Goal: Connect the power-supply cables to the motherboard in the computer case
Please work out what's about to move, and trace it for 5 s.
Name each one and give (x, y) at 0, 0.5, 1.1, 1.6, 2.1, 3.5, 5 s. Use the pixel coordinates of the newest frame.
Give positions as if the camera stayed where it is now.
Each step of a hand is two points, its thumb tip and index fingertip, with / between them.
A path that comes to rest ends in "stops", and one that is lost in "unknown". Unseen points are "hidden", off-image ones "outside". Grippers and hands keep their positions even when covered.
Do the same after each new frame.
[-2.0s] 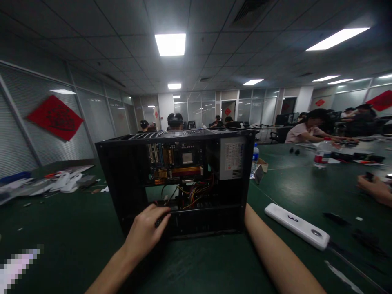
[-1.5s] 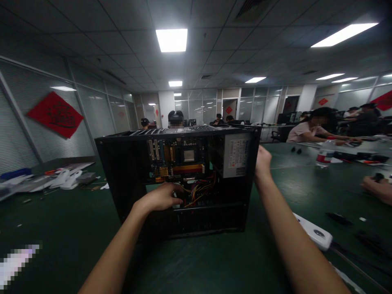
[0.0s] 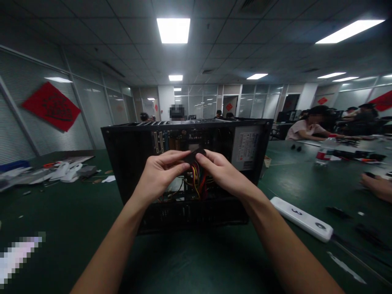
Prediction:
multicolored power cable bundle with connector: (197, 167) (200, 167) (202, 168) (193, 177) (192, 181) stops
left hand: (191, 167)/(192, 153) (192, 170)/(194, 156) (192, 171)/(194, 154) (190, 172)/(194, 176) (188, 178)/(186, 186) (190, 176)/(186, 179) (192, 187)/(190, 194)
right hand: (194, 156)/(189, 163) (195, 162)/(187, 161) (195, 165)/(191, 164) (191, 164)/(191, 167) (195, 169)/(199, 176) (195, 170)/(198, 176) (202, 177)/(199, 181)

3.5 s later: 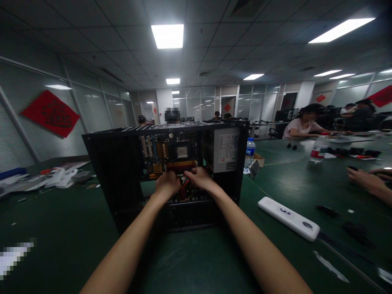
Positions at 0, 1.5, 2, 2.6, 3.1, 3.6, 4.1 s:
left hand: (179, 179)/(177, 182) (181, 190)/(179, 197) (181, 191)/(180, 197) (181, 189)/(179, 195) (179, 184)/(179, 188) (179, 177)/(177, 180) (178, 178)/(177, 182)
right hand: (184, 173)/(187, 179) (191, 180)/(190, 183) stops

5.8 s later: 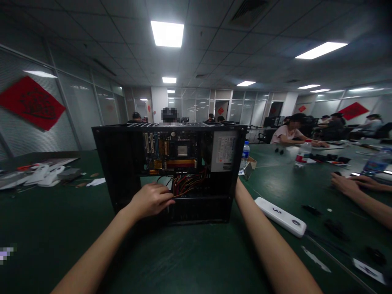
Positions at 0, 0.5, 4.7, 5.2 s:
black computer case: (171, 175) (164, 174) (130, 182) (136, 186)
left hand: (173, 201)/(171, 199) (168, 196)/(174, 188) unknown

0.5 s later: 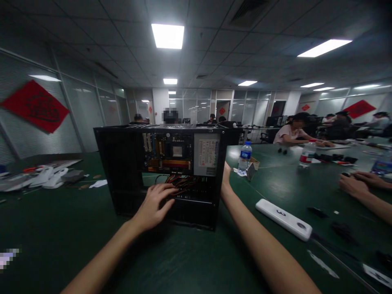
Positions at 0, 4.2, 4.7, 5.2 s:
black computer case: (165, 176) (131, 184) (138, 188) (147, 185)

